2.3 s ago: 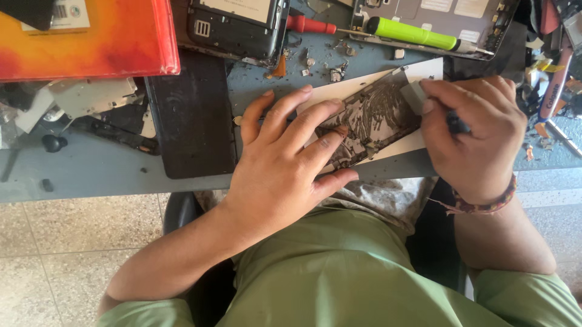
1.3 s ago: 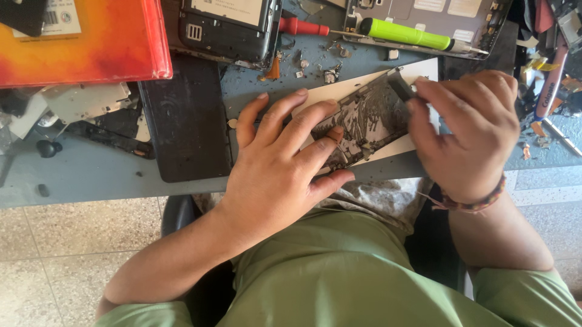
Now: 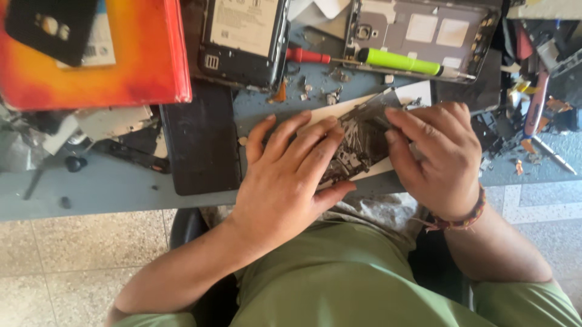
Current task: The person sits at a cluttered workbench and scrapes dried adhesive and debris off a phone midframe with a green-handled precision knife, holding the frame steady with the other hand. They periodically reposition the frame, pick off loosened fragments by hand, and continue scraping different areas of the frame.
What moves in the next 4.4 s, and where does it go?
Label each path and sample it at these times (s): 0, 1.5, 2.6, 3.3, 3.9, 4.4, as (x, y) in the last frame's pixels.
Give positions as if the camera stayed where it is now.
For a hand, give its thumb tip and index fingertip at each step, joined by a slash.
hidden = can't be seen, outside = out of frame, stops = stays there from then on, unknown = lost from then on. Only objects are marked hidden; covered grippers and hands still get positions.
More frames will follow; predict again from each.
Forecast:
gray razor blade: (384, 120) (377, 155) (380, 154) (384, 142) (363, 150) (359, 140)
left hand: (347, 190)/(336, 135) (321, 174)/(340, 140) (317, 176)/(343, 145) (330, 152)/(322, 123) (357, 208)/(328, 113) (351, 206)/(329, 114)
right hand: (397, 133)/(395, 113) (390, 167)/(391, 151) (396, 162)/(391, 148) (400, 152)/(399, 135) (385, 155)/(372, 141) (387, 152)/(374, 136)

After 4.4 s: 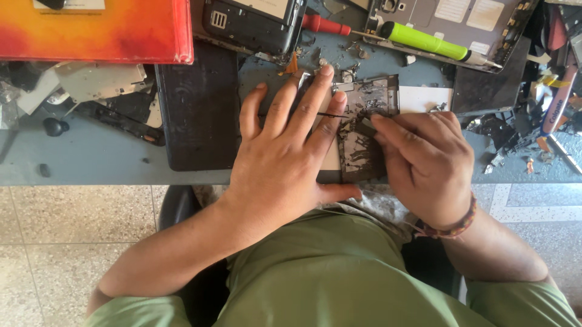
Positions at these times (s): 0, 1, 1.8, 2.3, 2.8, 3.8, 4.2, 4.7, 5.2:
gray razor blade: (366, 127) (364, 129) (369, 123) (354, 144) (357, 131) (359, 111) (358, 112) (373, 110) (374, 107)
right hand: (394, 142)/(382, 124) (383, 144)/(372, 124) (388, 149)/(372, 126) (387, 163)/(360, 143) (382, 156)/(362, 131) (377, 123)/(375, 111) (379, 128)/(376, 113) (389, 120)/(386, 108) (391, 114)/(391, 106)

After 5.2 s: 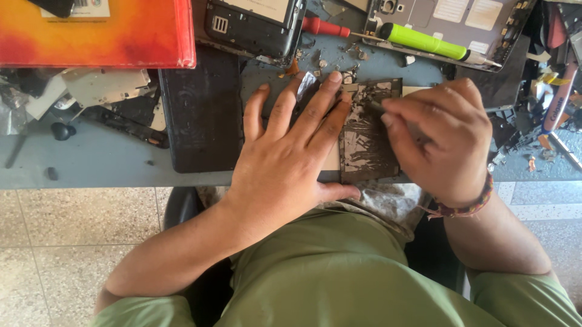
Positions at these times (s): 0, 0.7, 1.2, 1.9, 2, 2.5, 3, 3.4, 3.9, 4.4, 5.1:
gray razor blade: (375, 107) (376, 107) (385, 107) (371, 105) (364, 113) (359, 107) (370, 95) (377, 89) (366, 99) (397, 89) (453, 82)
right hand: (392, 114)/(392, 105) (393, 117)/(393, 110) (398, 112)/(397, 106) (382, 115)/(383, 103) (379, 126)/(376, 115) (374, 117)/(374, 104) (376, 102)/(379, 92) (396, 99)/(394, 88) (383, 112)/(375, 93) (410, 100)/(409, 77) (474, 92)/(480, 84)

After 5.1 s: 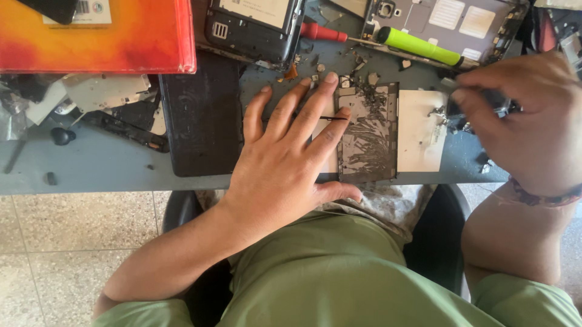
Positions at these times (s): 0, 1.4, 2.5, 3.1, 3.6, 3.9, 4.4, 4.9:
green-handled precision tool: (423, 47) (426, 184) (423, 183) (423, 172) (341, 174) (368, 173) (359, 170) (351, 151)
double-ended metal tool bit: hidden (366, 134) (360, 134) (369, 107) (324, 128) (387, 166) (445, 160) (448, 158)
left hand: (357, 202)/(342, 114) (351, 204)/(340, 101) (358, 209)/(346, 108) (353, 162)/(360, 120) (331, 158)/(358, 151) (373, 183)/(376, 165) (360, 185)/(353, 167) (351, 167)/(344, 145)
right hand: (469, 95)/(475, 87) (390, 168)/(403, 173) (386, 166)/(398, 165) (419, 188)/(434, 155) (354, 214)/(377, 177) (400, 183)/(410, 142) (512, 163)/(493, 145) (464, 137)/(450, 123)

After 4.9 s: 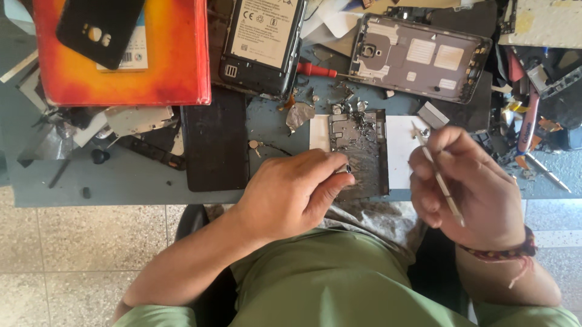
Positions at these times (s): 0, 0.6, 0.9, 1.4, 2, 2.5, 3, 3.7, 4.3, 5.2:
green-handled precision tool: (346, 169) (349, 170) (351, 174) (354, 182) (357, 182) (357, 181) (345, 184) (448, 216) (411, 206) (394, 208)
double-ended metal tool bit: (438, 176) (435, 196) (444, 174) (405, 179) (367, 183) (371, 180) (352, 163) (378, 168) (356, 158) (354, 154)
left hand: (348, 184)/(341, 164) (348, 183)/(340, 166) (352, 189)/(344, 173) (359, 195)/(343, 181) (356, 196)/(346, 177) (360, 195)/(347, 173) (344, 205)/(338, 135) (361, 209)/(327, 132) (352, 219)/(343, 122) (353, 212)/(338, 130)
right hand: (453, 156)/(439, 144) (425, 202)/(401, 167) (439, 185)/(415, 167) (382, 189)/(377, 174) (375, 191)/(372, 178) (379, 187)/(379, 175) (363, 224)/(370, 224) (433, 213)/(463, 201) (393, 193)/(396, 195) (371, 189)/(378, 194)

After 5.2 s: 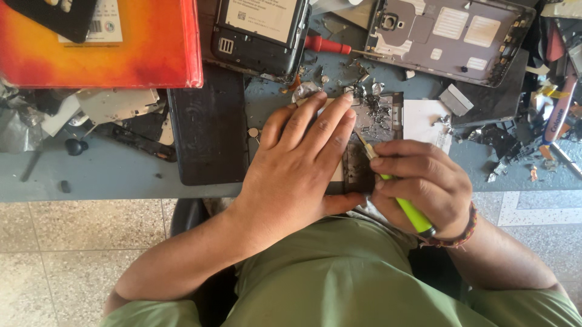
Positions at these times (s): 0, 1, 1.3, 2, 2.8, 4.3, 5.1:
phone midframe: (373, 143) (373, 142) (374, 141) (373, 141) (353, 152) (340, 151) (342, 145)
green-handled precision tool: (403, 199) (398, 203) (403, 216) (412, 203) (447, 179) (428, 197) (431, 198)
double-ended metal tool bit: (361, 140) (364, 137) (367, 142) (376, 135) (381, 130) (368, 145) (378, 142)
left hand: (359, 202)/(346, 114) (359, 201)/(345, 112) (361, 201)/(346, 110) (361, 202)/(346, 111) (321, 176)/(351, 104) (312, 149)/(342, 110) (355, 196)/(342, 125)
right hand: (378, 178)/(387, 183) (373, 181)/(377, 183) (373, 184)/(383, 192) (381, 179)/(391, 185) (408, 158)/(429, 162) (393, 176)/(401, 184) (396, 167)/(403, 179)

